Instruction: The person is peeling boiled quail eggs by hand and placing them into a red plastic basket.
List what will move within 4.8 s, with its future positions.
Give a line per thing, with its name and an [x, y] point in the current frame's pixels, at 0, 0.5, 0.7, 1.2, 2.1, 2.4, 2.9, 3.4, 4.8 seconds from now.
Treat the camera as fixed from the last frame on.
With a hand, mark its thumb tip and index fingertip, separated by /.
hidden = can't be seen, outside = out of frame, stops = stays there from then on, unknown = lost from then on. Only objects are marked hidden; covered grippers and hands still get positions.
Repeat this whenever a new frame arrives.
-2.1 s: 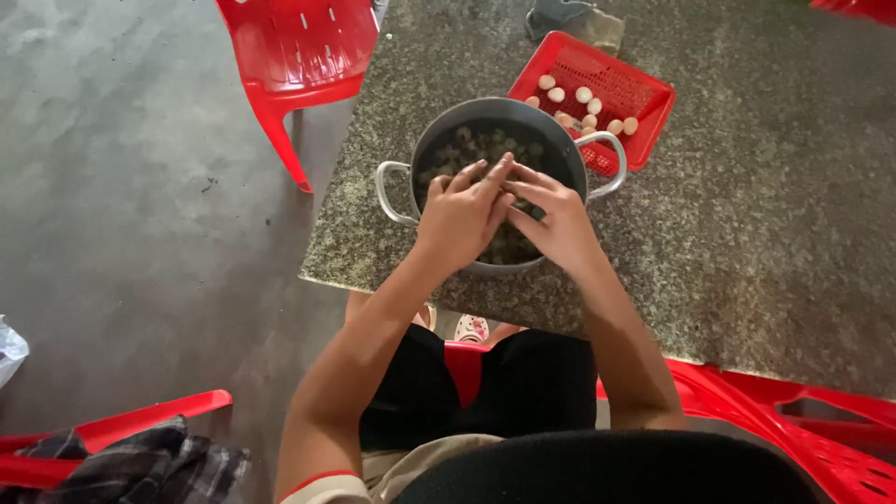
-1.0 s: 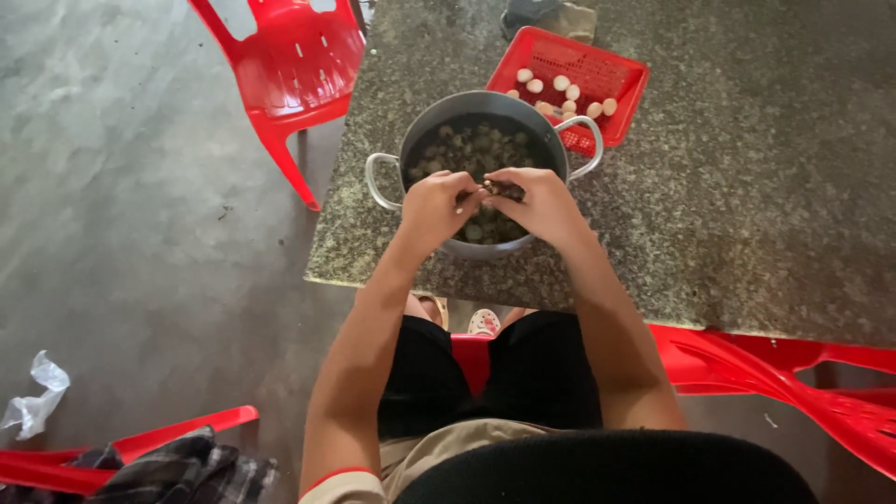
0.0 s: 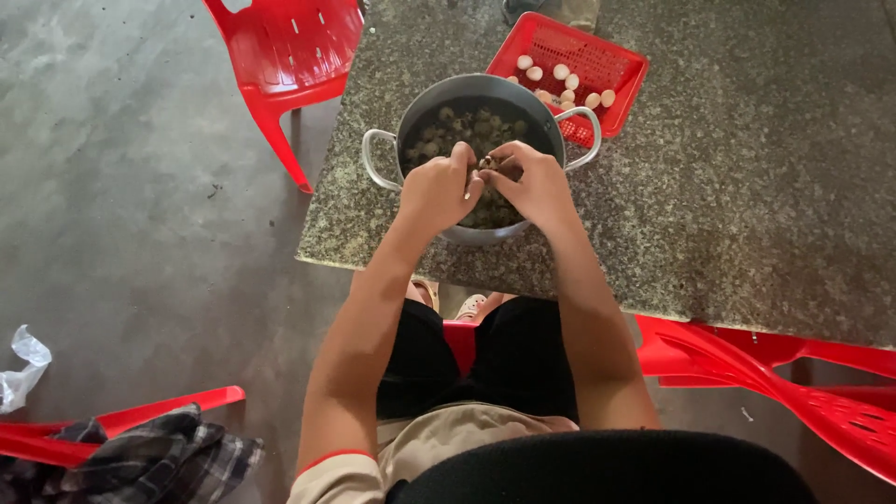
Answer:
right hand: [483, 172]/[491, 153] [487, 170]/[482, 157] [488, 171]/[478, 154] [487, 167]/[484, 151] [487, 162]/[484, 160] [485, 159]/[487, 166] [493, 169]/[479, 148] [487, 169]/[479, 150] [488, 180]/[505, 166]

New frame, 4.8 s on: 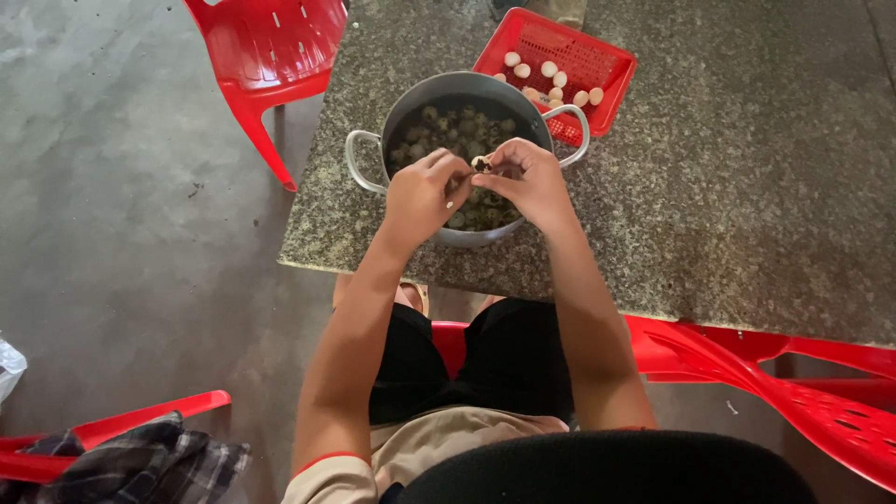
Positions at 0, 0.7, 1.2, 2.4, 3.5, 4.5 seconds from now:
quail egg: [480, 164] [473, 166] [470, 173] [479, 172] [468, 176] [473, 185]
left hand: [469, 175]/[466, 178] [469, 179]/[460, 188] [464, 182]/[454, 191] [467, 176]/[463, 182] [469, 183]/[461, 177] [464, 196]/[453, 194]
right hand: [477, 182]/[494, 167] [474, 177]/[472, 157] [477, 185]/[471, 161] [476, 184]/[473, 165] [469, 186]/[470, 166] [465, 194]/[463, 175]

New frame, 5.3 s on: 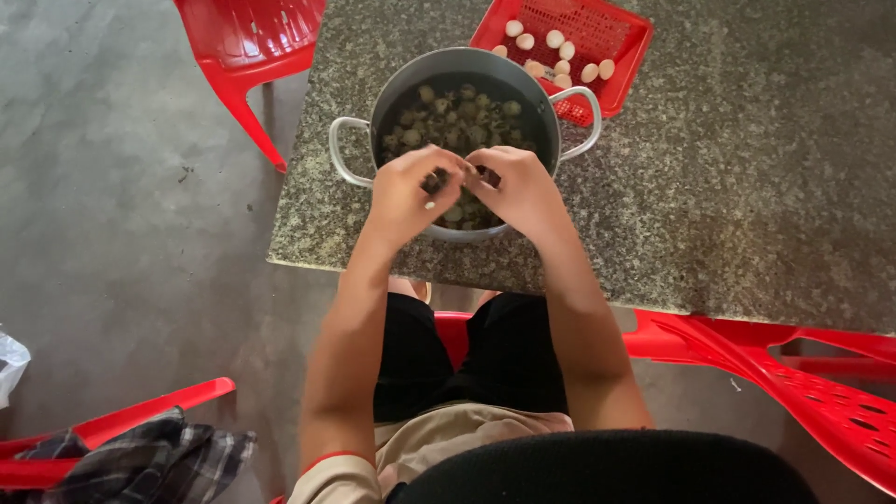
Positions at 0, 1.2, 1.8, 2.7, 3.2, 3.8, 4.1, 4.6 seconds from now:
quail egg: [469, 169] [464, 161] [450, 162] [438, 165] [436, 144] [525, 42] [548, 39] [548, 39]
quail egg: hidden hidden hidden hidden hidden [495, 148] [479, 165] [492, 138]
left hand: [462, 179]/[461, 176] [472, 179]/[467, 157] [457, 175]/[455, 158] [448, 176]/[442, 163] [461, 157]/[457, 132] [553, 37]/outside [479, 141]/[462, 132] [471, 180]/[480, 136]
right hand: [465, 175]/[465, 169] [478, 147]/[461, 136] [474, 158]/[460, 148] [477, 200]/[468, 187] [481, 156]/[476, 142] [491, 164]/[499, 153] [472, 173]/[479, 161] [490, 148]/[494, 128]

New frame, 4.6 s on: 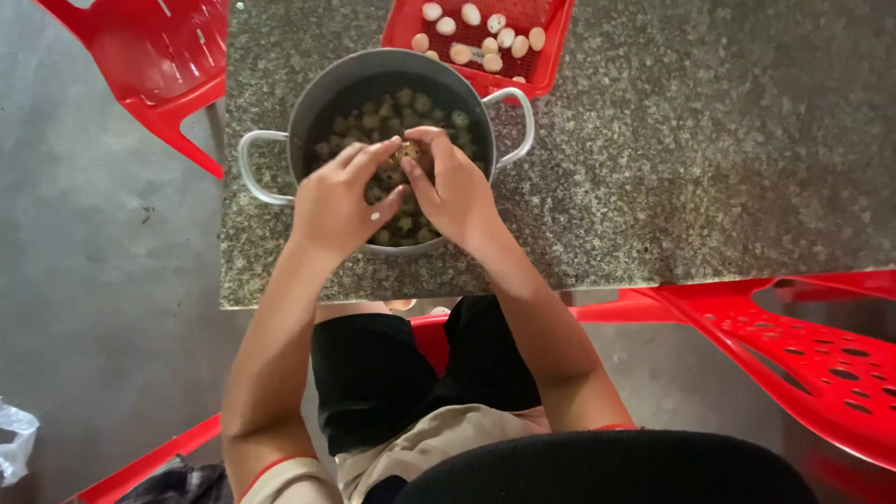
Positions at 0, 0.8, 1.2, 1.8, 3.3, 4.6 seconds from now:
quail egg: [407, 151] [390, 169] [390, 172] [387, 171] [383, 174] [377, 177]
left hand: [402, 194]/[399, 147] [376, 182]/[383, 169] [373, 179]/[370, 185] [375, 186]/[378, 168] [362, 179]/[373, 179] [369, 188]/[364, 182]
right hand: [406, 163]/[408, 139] [392, 180]/[391, 161] [391, 188]/[383, 165] [382, 174]/[379, 161] [386, 182]/[375, 154] [378, 185]/[365, 163]

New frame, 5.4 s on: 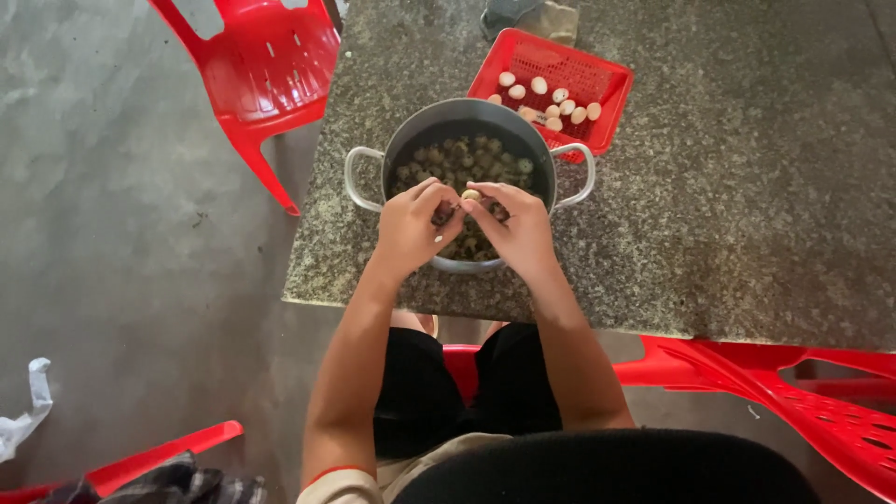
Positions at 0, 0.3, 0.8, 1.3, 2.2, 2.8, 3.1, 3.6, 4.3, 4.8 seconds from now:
left hand: [460, 206]/[456, 206] [458, 207]/[457, 208] [484, 200]/[487, 167] [467, 211]/[470, 189] [459, 205]/[454, 204] [461, 208]/[455, 211] [460, 208]/[454, 213] [466, 208]/[461, 216] [468, 211]/[471, 196] [467, 210]/[465, 207]
right hand: [467, 203]/[467, 187] [468, 201]/[470, 186] [475, 199]/[479, 183] [473, 189]/[475, 181] [470, 197]/[470, 182] [465, 199]/[464, 183] [467, 192]/[471, 182] [464, 198]/[480, 195] [483, 192]/[487, 186] [479, 199]/[470, 175]

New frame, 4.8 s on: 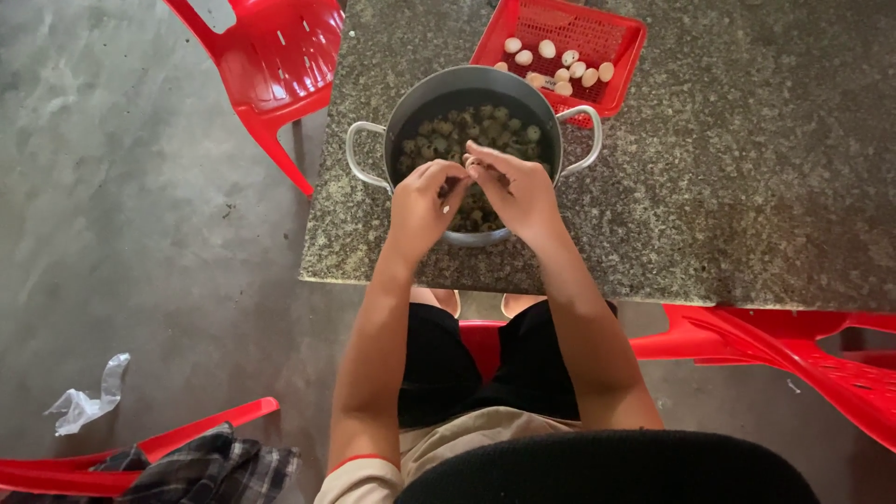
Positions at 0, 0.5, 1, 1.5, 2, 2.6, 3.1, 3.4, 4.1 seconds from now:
left hand: [469, 180]/[465, 176] [467, 180]/[462, 180] [466, 183]/[462, 178] [465, 178]/[465, 178] [467, 179]/[463, 182] [462, 186]/[456, 185] [463, 191]/[460, 189] [454, 182]/[452, 186] [474, 181]/[475, 156]
right hand: [480, 168]/[470, 143] [475, 171]/[475, 138] [475, 169]/[468, 154] [483, 173]/[473, 157] [479, 165]/[473, 153] [473, 169]/[473, 159] [471, 172]/[470, 166] [470, 175]/[470, 162] [470, 186]/[474, 164]

